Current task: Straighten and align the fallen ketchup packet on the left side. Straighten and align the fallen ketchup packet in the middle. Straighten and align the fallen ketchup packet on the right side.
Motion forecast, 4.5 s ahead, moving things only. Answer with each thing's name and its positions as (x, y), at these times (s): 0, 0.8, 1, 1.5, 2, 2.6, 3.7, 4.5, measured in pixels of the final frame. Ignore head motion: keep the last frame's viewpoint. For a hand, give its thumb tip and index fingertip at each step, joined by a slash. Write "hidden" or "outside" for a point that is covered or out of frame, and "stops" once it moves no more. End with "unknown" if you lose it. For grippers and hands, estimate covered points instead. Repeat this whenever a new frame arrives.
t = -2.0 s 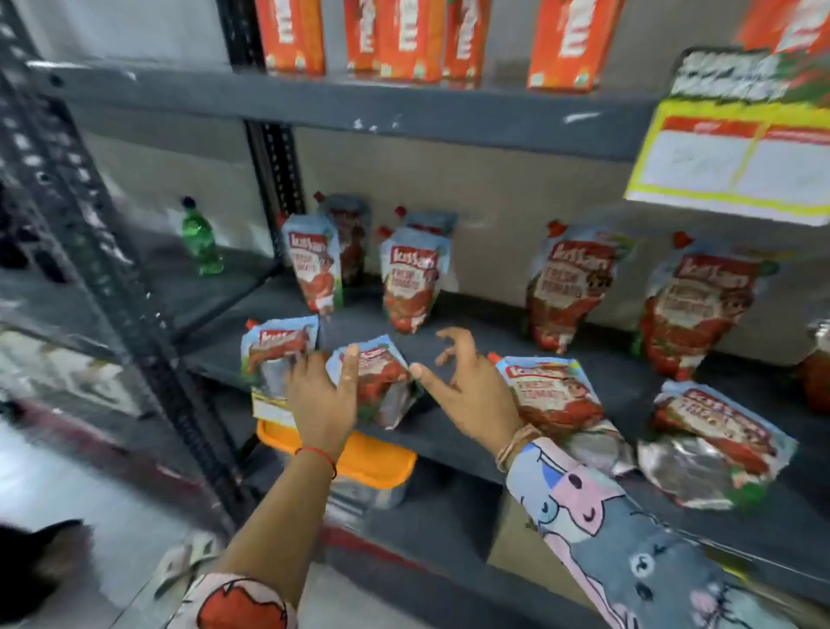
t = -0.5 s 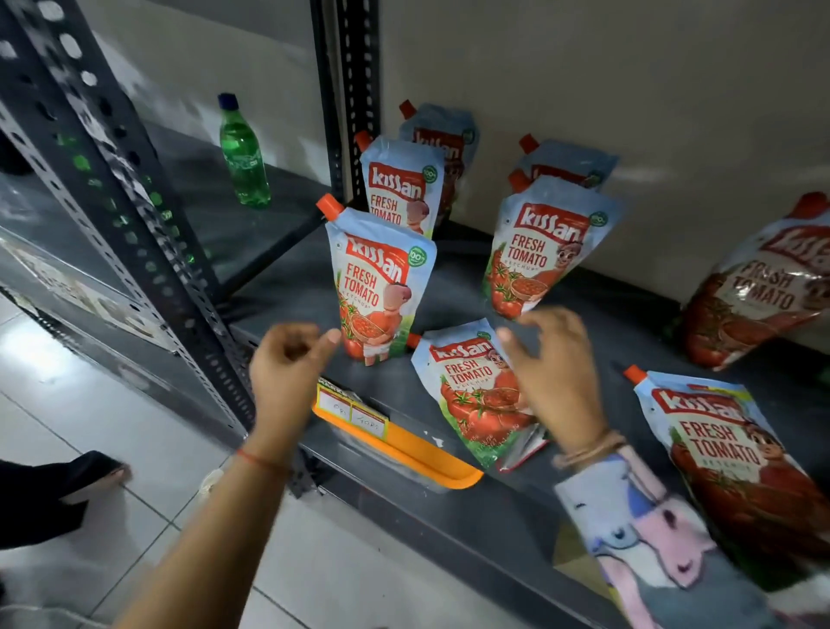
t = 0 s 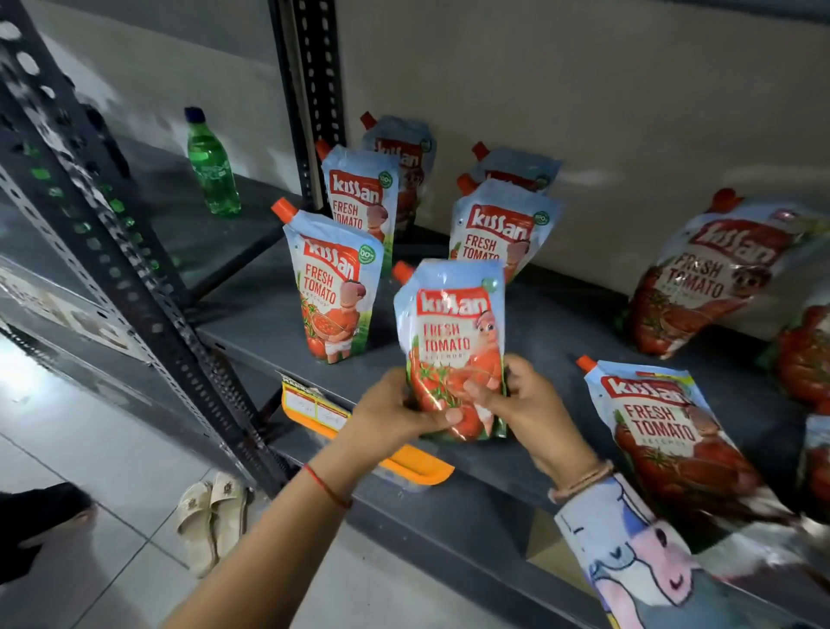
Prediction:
small Kissan ketchup pouch: (451, 348) (415, 323) stops
large Kissan ketchup pouch: (674, 447) (674, 447) (674, 447) (688, 460) (750, 396) (733, 423) stops
large Kissan ketchup pouch: (817, 460) (817, 460) (817, 460) (817, 460) (817, 460) (817, 460) outside outside
left hand: (460, 417)/(453, 389) (435, 397)/(407, 358) (578, 425)/(551, 413) (721, 498)/(703, 471) (714, 491)/(697, 389) (706, 525)/(669, 476) outside outside
right hand: (460, 387)/(469, 368) (468, 383)/(537, 341) (671, 382)/(732, 358) (685, 450)/(676, 432) (729, 446)/(812, 400) outside outside outside

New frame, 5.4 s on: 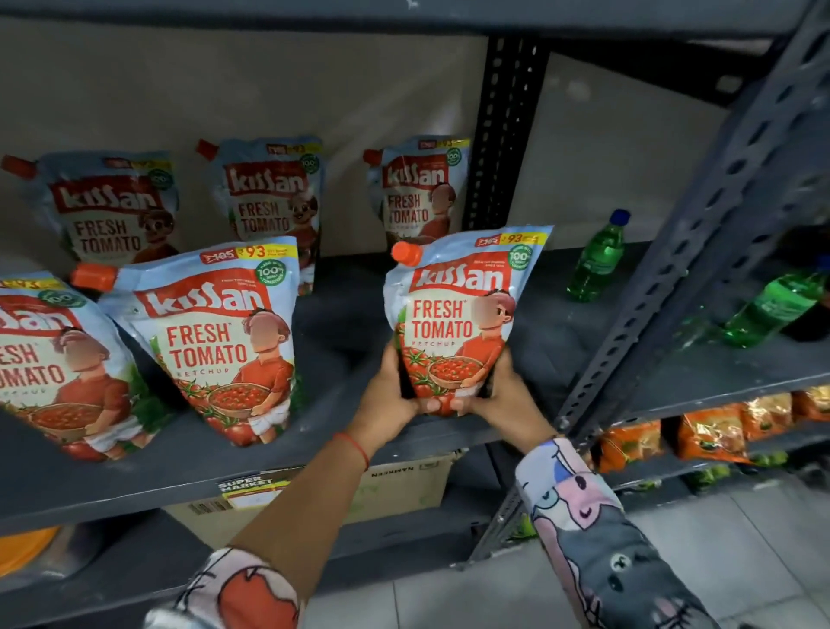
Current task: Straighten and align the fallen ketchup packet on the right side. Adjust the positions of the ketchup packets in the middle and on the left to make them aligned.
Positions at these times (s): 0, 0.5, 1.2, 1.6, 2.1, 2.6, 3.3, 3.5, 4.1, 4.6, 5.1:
large Kissan ketchup pouch: (54, 370) (54, 370) (54, 370) (54, 370) (90, 353) (61, 363) (100, 355) stops
large Kissan ketchup pouch: (220, 340) (220, 340) (278, 335) (328, 342) (328, 342) (328, 342) (328, 342) (328, 342) (328, 342) hidden hidden
large Kissan ketchup pouch: (456, 320) (501, 318) (501, 318) (501, 318) (501, 318) (501, 318) hidden hidden hidden hidden hidden
left hand: (442, 406)/(418, 329) (435, 441)/(388, 383) (289, 430)/(254, 372) (253, 445)/(205, 401) (113, 447)/(91, 383) (83, 458)/(58, 390) outside outside outside outside outside
right hand: (445, 401)/(476, 338) (484, 430)/(536, 389) (314, 411)/(327, 367) (326, 435)/(367, 390) (124, 443)/(168, 371) (94, 450)/(142, 393) outside outside outside outside outside

